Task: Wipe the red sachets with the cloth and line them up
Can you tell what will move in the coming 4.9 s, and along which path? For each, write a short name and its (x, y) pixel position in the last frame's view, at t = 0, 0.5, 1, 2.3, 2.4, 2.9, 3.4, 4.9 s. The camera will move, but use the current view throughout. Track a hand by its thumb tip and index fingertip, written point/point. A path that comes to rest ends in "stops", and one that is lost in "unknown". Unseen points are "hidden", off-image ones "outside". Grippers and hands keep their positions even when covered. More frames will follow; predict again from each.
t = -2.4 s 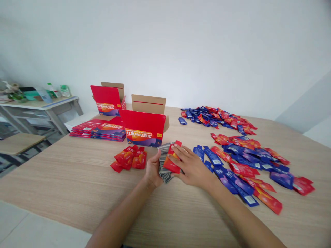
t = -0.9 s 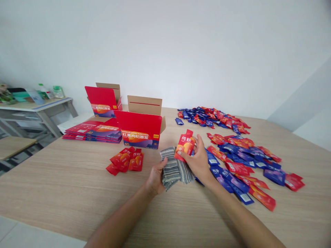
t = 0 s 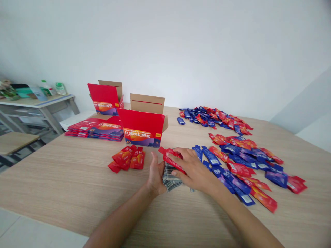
grey striped cloth: (172, 176) (169, 168) (172, 178) (178, 173) (177, 173) (166, 163) stops
red sachet: (173, 159) (165, 163) (169, 152) (183, 144) (183, 143) (174, 152) (176, 161) (169, 160)
left hand: (155, 151)/(179, 154) (150, 152)/(172, 151) (157, 153)/(180, 155) (159, 152)/(184, 157) (158, 151)/(184, 157) (149, 147)/(173, 149) (148, 148)/(172, 148) (170, 160)/(170, 153)
right hand: (171, 172)/(166, 157) (165, 174)/(162, 157) (171, 164)/(167, 150) (178, 153)/(179, 139) (179, 153)/(179, 139) (173, 163)/(171, 151) (171, 181)/(170, 149) (170, 174)/(166, 154)

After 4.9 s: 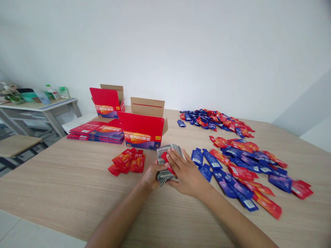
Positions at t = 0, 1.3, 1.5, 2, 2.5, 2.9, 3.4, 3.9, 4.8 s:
grey striped cloth: (165, 165) (169, 159) (174, 165) (187, 186) stops
red sachet: (169, 163) (179, 181) (193, 187) (202, 152) (201, 149) (187, 157) (160, 153) (149, 153) (146, 160)
red sachet: (219, 156) (219, 156) (219, 156) (219, 156) (219, 156) (219, 156) (219, 156) (219, 156) (219, 141)
left hand: (169, 163)/(169, 156) (165, 155)/(167, 153) (168, 159)/(173, 160) (183, 176)/(183, 173) (182, 172)/(182, 174) (174, 162)/(172, 157) (156, 152)/(154, 155) (145, 155)/(142, 152) (177, 174)/(173, 174)
right hand: (170, 177)/(165, 157) (189, 182)/(176, 177) (200, 192)/(182, 183) (208, 139)/(190, 147) (204, 140)/(192, 141) (184, 150)/(184, 151) (194, 146)/(191, 145) (217, 156)/(220, 153) (215, 144)/(212, 148)

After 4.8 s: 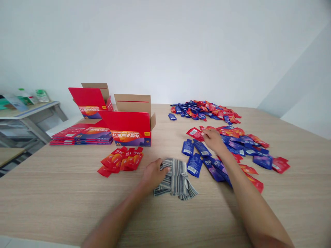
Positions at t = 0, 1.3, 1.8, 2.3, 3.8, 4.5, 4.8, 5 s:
grey striped cloth: (175, 178) (154, 163) (152, 152) (152, 157) (149, 159) (156, 158) (150, 162) (153, 168)
red sachet: (206, 131) (157, 149) (155, 170) (156, 165) (155, 167) (163, 150) (155, 159) (157, 153)
left hand: (168, 168)/(164, 169) (152, 151)/(161, 150) (145, 149)/(157, 149) (148, 149)/(160, 149) (147, 149)/(159, 148) (150, 150)/(160, 149) (150, 151)/(162, 148) (153, 152)/(164, 150)
right hand: (202, 134)/(200, 138) (159, 164)/(157, 147) (159, 182)/(150, 163) (158, 175)/(153, 155) (155, 184)/(154, 151) (174, 155)/(165, 143) (153, 179)/(152, 153) (161, 160)/(155, 149)

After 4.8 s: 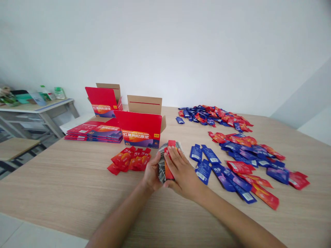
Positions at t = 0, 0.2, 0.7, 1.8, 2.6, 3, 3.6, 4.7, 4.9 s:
grey striped cloth: (163, 163) (166, 169) (174, 171) (174, 171) (164, 166) (176, 175) (175, 174) (170, 166) (175, 169)
red sachet: (170, 161) (173, 155) (180, 150) (181, 147) (169, 150) (176, 155) (179, 152) (182, 152) (183, 145)
left hand: (161, 152)/(172, 151) (163, 154)/(174, 152) (168, 156)/(179, 157) (168, 156)/(181, 159) (154, 150)/(172, 148) (160, 152)/(179, 155) (167, 157)/(178, 156) (161, 153)/(170, 155) (166, 156)/(175, 158)
right hand: (163, 180)/(163, 154) (171, 162)/(166, 151) (178, 154)/(174, 145) (180, 152)/(185, 136) (169, 168)/(171, 149) (174, 159)/(175, 150) (177, 155)/(174, 146) (193, 146)/(180, 148) (193, 140)/(187, 146)

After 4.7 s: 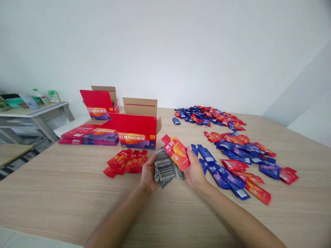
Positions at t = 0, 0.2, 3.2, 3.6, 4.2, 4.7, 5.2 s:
grey striped cloth: (166, 167) (171, 170) (172, 168) (159, 167) (164, 172) (155, 159) (163, 169)
red sachet: (177, 152) (178, 146) (151, 161) stops
red sachet: (234, 165) (234, 165) (221, 143) (165, 149) (170, 159) (161, 167) (171, 160)
left hand: (157, 154)/(166, 156) (162, 158)/(171, 159) (166, 160)/(175, 163) (157, 154)/(167, 154) (165, 160)/(173, 159) (153, 152)/(163, 152) (164, 159)/(171, 157)
right hand: (187, 146)/(175, 149) (187, 140)/(182, 147) (219, 143)/(215, 142) (166, 164)/(163, 152) (168, 164)/(166, 146) (162, 170)/(158, 156) (170, 156)/(167, 148)

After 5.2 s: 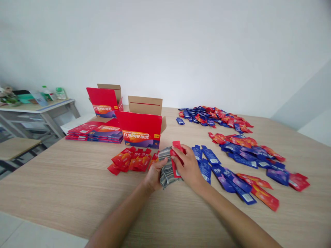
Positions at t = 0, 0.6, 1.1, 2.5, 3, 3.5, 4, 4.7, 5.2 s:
grey striped cloth: (167, 169) (165, 163) (162, 160) (165, 164) (166, 159) (162, 161) stops
red sachet: (176, 160) (176, 159) (171, 156) (169, 167) (167, 167) (171, 160) (167, 168) (170, 165) (169, 166)
left hand: (168, 158)/(175, 157) (162, 154)/(171, 153) (157, 151)/(168, 150) (159, 152)/(171, 151) (157, 150)/(170, 150) (156, 149)/(169, 149) (155, 149)/(169, 149) (158, 150)/(170, 150) (158, 150)/(171, 150)
right hand: (174, 155)/(171, 147) (175, 156)/(171, 149) (162, 171)/(168, 150) (166, 179)/(163, 155) (187, 183)/(166, 169) (174, 160)/(169, 148) (164, 185)/(164, 155) (164, 183)/(166, 154) (162, 188)/(166, 153)

